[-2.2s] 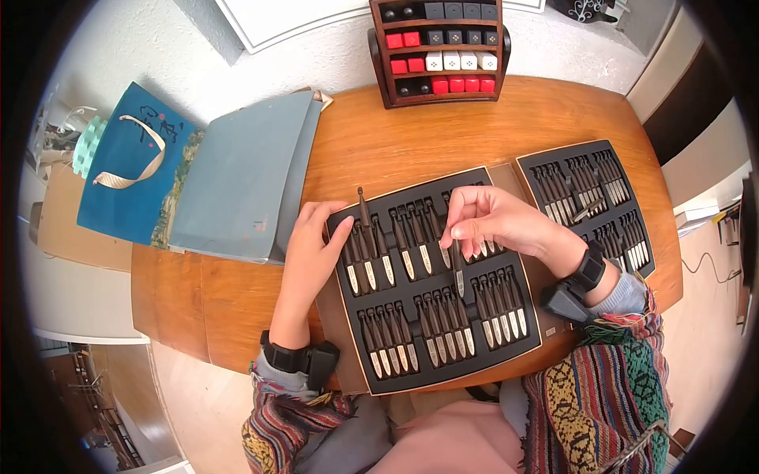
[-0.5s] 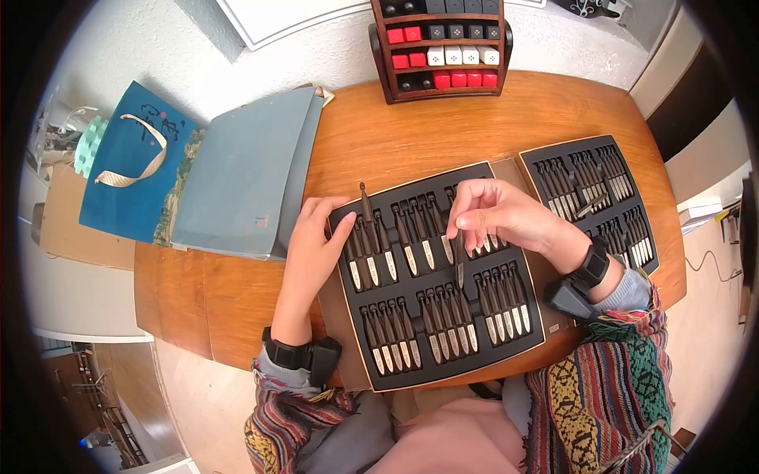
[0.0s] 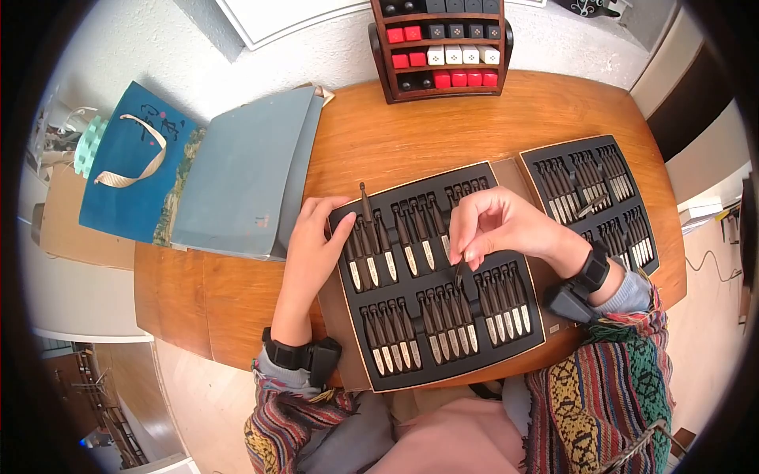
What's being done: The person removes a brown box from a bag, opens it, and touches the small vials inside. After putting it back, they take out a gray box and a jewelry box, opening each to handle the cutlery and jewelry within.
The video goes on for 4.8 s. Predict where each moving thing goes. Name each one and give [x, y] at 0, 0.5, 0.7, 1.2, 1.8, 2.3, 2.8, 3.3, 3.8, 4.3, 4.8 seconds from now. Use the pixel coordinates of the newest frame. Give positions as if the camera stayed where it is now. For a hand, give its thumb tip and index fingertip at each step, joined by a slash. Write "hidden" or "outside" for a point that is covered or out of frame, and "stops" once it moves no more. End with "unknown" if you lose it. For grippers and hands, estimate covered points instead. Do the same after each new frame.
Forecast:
small dark-handled knife: [460, 270] [460, 278] [460, 281] [462, 287] [463, 289] [458, 271] [448, 266] [458, 229] [477, 234] [464, 215] [460, 226]
right hand: [464, 255]/[466, 248] [465, 272]/[461, 261] [466, 278]/[462, 270] [467, 292]/[465, 277] [469, 291]/[466, 277] [455, 259]/[454, 253] [450, 241]/[438, 242] [468, 209]/[450, 189] [469, 194]/[448, 181] [466, 197]/[455, 197] [454, 221]/[435, 221]

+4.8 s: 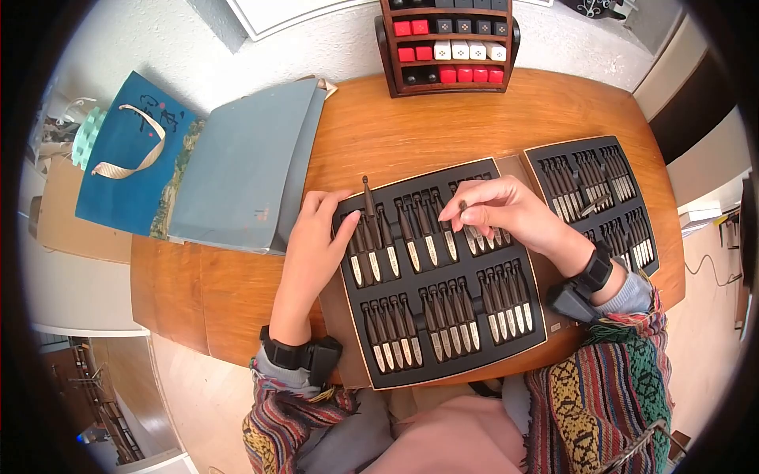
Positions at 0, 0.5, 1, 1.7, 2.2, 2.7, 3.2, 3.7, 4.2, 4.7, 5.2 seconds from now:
small dark-handled knife: [466, 222] [472, 220] [462, 251] [457, 255] [459, 260] [459, 260] [459, 260] [459, 260] [459, 259] stops
right hand: [461, 216]/[441, 216] [463, 210]/[442, 214] [458, 231]/[442, 245] [452, 232]/[444, 248] [451, 238]/[444, 252] unknown

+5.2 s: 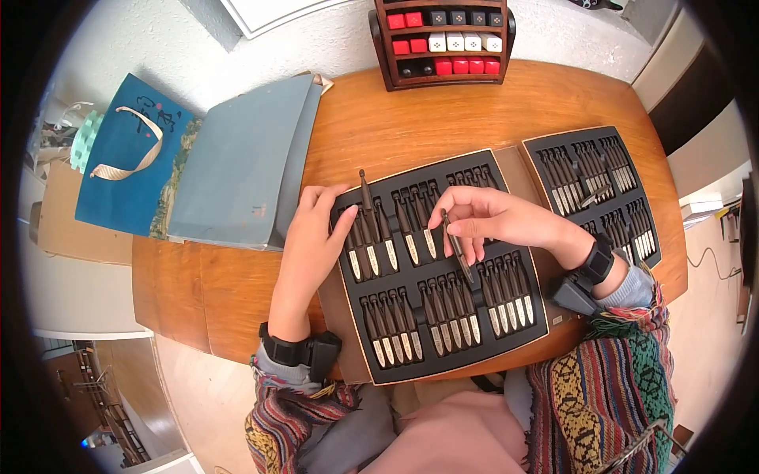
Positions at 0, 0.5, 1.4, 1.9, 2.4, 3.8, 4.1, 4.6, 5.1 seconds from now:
right hand: [449, 227]/[432, 227] [449, 224]/[435, 228] [449, 223]/[445, 232] [453, 232]/[444, 237] [458, 219]/[440, 220] [455, 248]/[445, 242] [455, 241]/[446, 237] [455, 228]/[443, 228] [456, 219]/[444, 218]

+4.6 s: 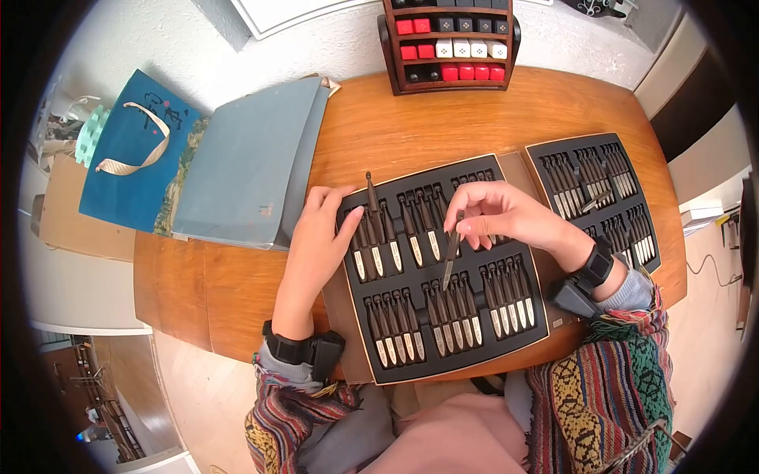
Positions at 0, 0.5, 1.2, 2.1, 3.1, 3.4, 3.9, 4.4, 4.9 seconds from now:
small dark-handled knife: [452, 250] [448, 241] [449, 240] [449, 260] [466, 248] [465, 237] [447, 214] [426, 226] [421, 230]
small dark-handled knife: [372, 200] [372, 200] [372, 200] [372, 200] [380, 206] [387, 210] [382, 202] [351, 184] [352, 184]
left hand: [358, 210]/[351, 189] [356, 209]/[350, 188] [356, 209]/[350, 189] [358, 208]/[352, 187] [366, 213]/[352, 186] [364, 219]/[351, 189] [381, 225]/[368, 211] [362, 202]/[348, 211] [363, 202]/[349, 209]
right hand: [459, 230]/[448, 230] [460, 221]/[449, 221] [459, 220]/[448, 221] [450, 240]/[442, 245] [451, 215]/[455, 225] [455, 207]/[458, 217] [461, 190]/[456, 195] [421, 206]/[412, 202] [448, 242]/[419, 233]

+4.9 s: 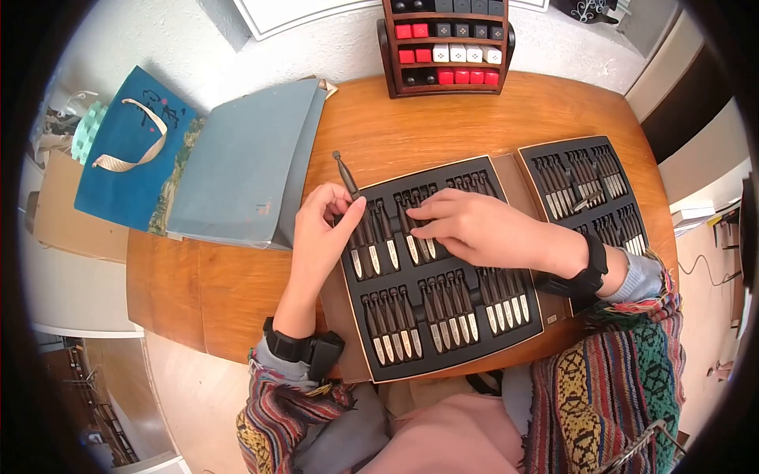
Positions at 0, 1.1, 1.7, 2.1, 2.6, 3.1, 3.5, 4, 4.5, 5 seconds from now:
small dark-handled knife: [350, 184] [402, 218] [435, 207] [438, 217] [438, 219] [440, 218] [440, 218] [442, 217] [432, 227] [432, 227]
left hand: [361, 201]/[347, 208] [398, 245]/[385, 239] [370, 202]/[372, 198] [368, 201]/[370, 198] [365, 201]/[369, 201] [363, 201]/[368, 201] [365, 200]/[370, 200] [393, 232]/[407, 209] [398, 241]/[406, 206] [368, 204]/[376, 188]
right hand: [445, 240]/[417, 231] [411, 208]/[397, 193] [435, 193]/[425, 192] [461, 236]/[442, 232] [467, 236]/[450, 231] [471, 238]/[444, 229] [469, 239]/[442, 230] [473, 239]/[443, 229] [484, 237]/[449, 217] [591, 195]/[601, 165]

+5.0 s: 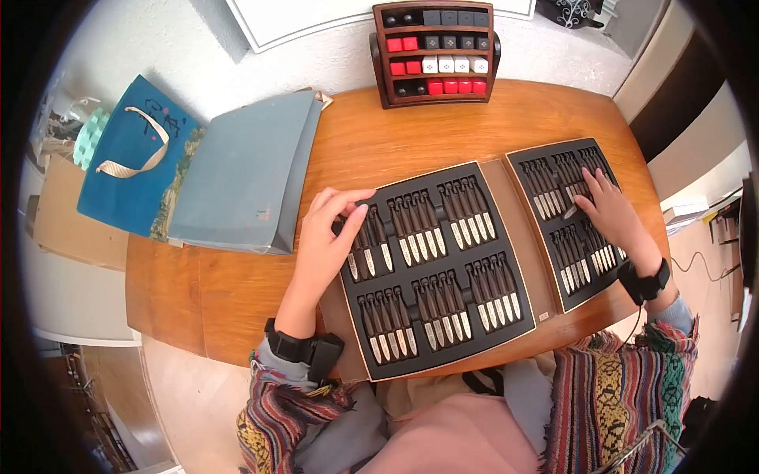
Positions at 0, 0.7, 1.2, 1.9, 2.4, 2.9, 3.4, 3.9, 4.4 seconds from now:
small dark-handled knife: [576, 207] [568, 210] [389, 218] [381, 236] [366, 237] [366, 241] [367, 239] [367, 239] [360, 231]
left hand: [363, 209]/[370, 193] [354, 204]/[362, 195] [350, 202]/[355, 192] [351, 203]/[357, 194] [350, 205]/[354, 195] [351, 206]/[354, 196] [356, 210]/[355, 196] [369, 221]/[365, 193] [367, 223]/[372, 196]
right hand: [579, 195]/[588, 166] [567, 216]/[568, 206] [390, 216]/[388, 218] [388, 240]/[395, 229] [372, 238]/[382, 229] [379, 242]/[387, 234] [404, 260]/[376, 245] [408, 257]/[380, 245] [410, 257]/[376, 240]

